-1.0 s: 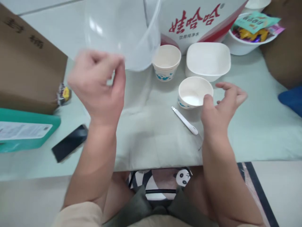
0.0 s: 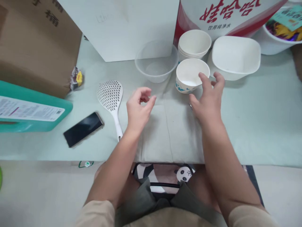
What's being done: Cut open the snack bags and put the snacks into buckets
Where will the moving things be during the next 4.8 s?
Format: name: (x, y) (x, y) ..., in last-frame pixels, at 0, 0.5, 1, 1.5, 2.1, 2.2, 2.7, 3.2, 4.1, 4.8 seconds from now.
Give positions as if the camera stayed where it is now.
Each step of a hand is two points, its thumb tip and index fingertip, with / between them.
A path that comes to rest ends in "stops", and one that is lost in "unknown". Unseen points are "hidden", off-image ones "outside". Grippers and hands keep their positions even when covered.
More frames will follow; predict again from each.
white utility knife: (192, 107) (192, 107) (192, 107) (192, 107) (192, 107) (201, 117) (190, 119) (172, 123) (166, 130) (204, 124)
clear plastic snack wrapping: (76, 78) (76, 78) (78, 82) (98, 84) (165, 112) (163, 110) (164, 113) (165, 113) (145, 98) (171, 118)
brown snack packet: hidden (51, 90) (57, 90) (55, 99) (164, 116) (164, 113) (164, 116) (166, 120) (142, 105) (173, 129)
yellow snack packet: (79, 78) (79, 78) hidden hidden hidden (169, 110) hidden hidden hidden hidden
left hand: (155, 96)/(152, 93) (110, 110)/(110, 107) (65, 117)/(76, 110) (80, 109)/(91, 108) (162, 111)/(165, 107) (161, 109)/(165, 104) (157, 102)/(166, 99) (161, 103)/(166, 97) (127, 94)/(139, 85) (173, 114)/(176, 108)
right hand: (189, 94)/(198, 75) (146, 121)/(144, 111) (80, 91)/(70, 86) (89, 97)/(86, 93) (189, 126)/(189, 119) (198, 122)/(201, 114) (191, 123)/(186, 125) (173, 131)/(168, 117) (170, 136)/(166, 123) (172, 133)/(170, 129)

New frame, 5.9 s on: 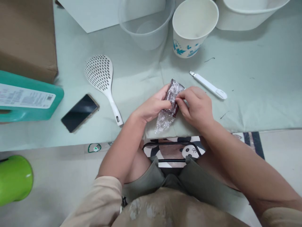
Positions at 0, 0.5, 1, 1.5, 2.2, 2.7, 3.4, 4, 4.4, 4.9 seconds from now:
clear plastic snack wrapping: (170, 106) (169, 104) (167, 101) (169, 102) (170, 82) (182, 81) (197, 67) (189, 74) (199, 70) (178, 89)
brown snack packet: (174, 98) (173, 95) (172, 93) (172, 99) (170, 84) (180, 87) (187, 80) (193, 82) (200, 76) (189, 84)
yellow snack packet: hidden hidden hidden hidden hidden (192, 81) (195, 87) (190, 89) (187, 91) (183, 93)
left hand: (174, 109)/(182, 87) (173, 105)/(180, 86) (170, 101)/(178, 85) (167, 111)/(179, 91) (167, 78)/(170, 74) (178, 84)/(170, 76) (179, 95)/(178, 100) (155, 73)/(156, 83) (170, 100)/(172, 95) (172, 85)/(174, 82)
right hand: (176, 98)/(177, 101) (176, 98)/(177, 102) (178, 98)/(174, 99) (194, 89)/(194, 94) (185, 89)/(185, 87) (182, 90)/(185, 91) (180, 90)/(183, 87) (186, 89)/(190, 84) (195, 82)/(197, 79) (194, 81)/(183, 85)

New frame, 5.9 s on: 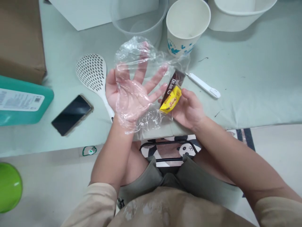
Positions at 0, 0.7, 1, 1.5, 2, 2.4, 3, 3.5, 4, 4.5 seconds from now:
clear plastic snack wrapping: (144, 85) (135, 73) (139, 76) (148, 87) (146, 86) (142, 90) (147, 112) (154, 104) (168, 93) (152, 90)
brown snack packet: (173, 86) (190, 88) (212, 73) (218, 70) outside (138, 27) stops
yellow snack packet: (171, 100) (179, 106) (191, 92) (195, 90) (167, 21) (148, 8) stops
left hand: (113, 68)/(126, 75) (91, 60)/(103, 75) (105, 68)/(111, 79) (124, 75)/(123, 79) (124, 72)/(123, 77) (120, 71)/(118, 81) (148, 87)/(153, 94) (145, 85)/(142, 91) (147, 84)/(147, 83) (119, 58)/(122, 75)
right hand: (179, 86)/(168, 88) (188, 83)/(187, 75) (209, 68)/(210, 59) (211, 67)/(212, 51) outside outside (168, 95)/(162, 87) (174, 97)/(173, 103) (195, 62)/(193, 76) (196, 64)/(193, 83)

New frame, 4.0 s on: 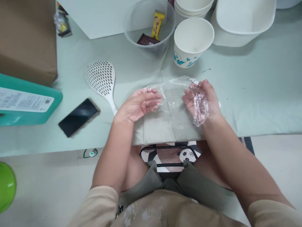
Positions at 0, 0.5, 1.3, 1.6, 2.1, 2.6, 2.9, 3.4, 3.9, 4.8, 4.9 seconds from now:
clear plastic snack wrapping: (174, 101) (160, 98) (153, 95) (144, 99) (147, 130) (162, 109) (170, 99) (165, 98) (162, 99) (160, 94) (157, 92)
left hand: (155, 92)/(154, 91) (131, 69)/(132, 83) (112, 74)/(122, 77) (112, 78)/(120, 81) (126, 85)/(148, 86) (118, 72)/(152, 83) (154, 90)/(153, 96) (145, 89)/(142, 94) (143, 89)/(141, 95) (139, 80)/(137, 88) (137, 80)/(136, 87)
right hand: (200, 75)/(198, 86) (202, 77)/(198, 93) (186, 87)/(180, 98) (182, 91)/(179, 96) (171, 112)/(160, 99) (184, 85)/(186, 93) (196, 78)/(197, 88) (202, 77)/(202, 85) (184, 93)/(187, 90) (194, 81)/(183, 87) (184, 88)/(177, 89)

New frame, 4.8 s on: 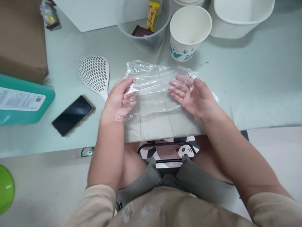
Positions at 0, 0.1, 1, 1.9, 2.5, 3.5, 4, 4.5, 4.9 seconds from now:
clear plastic snack wrapping: (156, 88) (153, 87) (164, 91) (163, 93) (162, 96) (159, 90) (160, 92) (158, 85) (163, 87)
left hand: (134, 75)/(132, 83) (131, 75)/(130, 82) (134, 72)/(139, 80) (135, 88)/(137, 88) (139, 95)/(142, 83) (144, 99)/(141, 82) (138, 93)/(132, 73) (141, 92)/(129, 69) (146, 94)/(140, 77)
right hand: (191, 74)/(179, 81) (180, 81)/(173, 84) (187, 79)/(183, 76) (190, 84)/(193, 87) (182, 91)/(182, 83) (205, 91)/(178, 94) (184, 92)/(180, 80) (184, 83)/(185, 79) (184, 85)/(185, 77)

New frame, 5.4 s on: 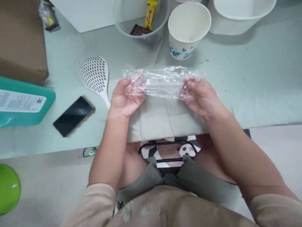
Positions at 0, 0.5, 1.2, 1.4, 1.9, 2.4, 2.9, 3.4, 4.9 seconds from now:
clear plastic snack wrapping: (161, 81) (162, 82) (162, 86) (161, 86) (161, 91) (160, 103) (155, 104) (154, 93) (160, 90)
left hand: (135, 75)/(140, 77) (138, 80)/(144, 83) (142, 86)/(143, 83) (139, 80)/(140, 84) (125, 73)/(132, 88) (147, 100)/(137, 92) (146, 98)/(142, 94) (141, 91)/(135, 80) (137, 87)/(134, 84)
right hand: (184, 82)/(184, 83) (184, 79)/(186, 84) (178, 86)/(179, 82) (179, 87)/(181, 81) (195, 82)/(189, 91) (180, 90)/(179, 85) (166, 116)/(161, 112) (174, 101)/(174, 99) (189, 83)/(187, 96)

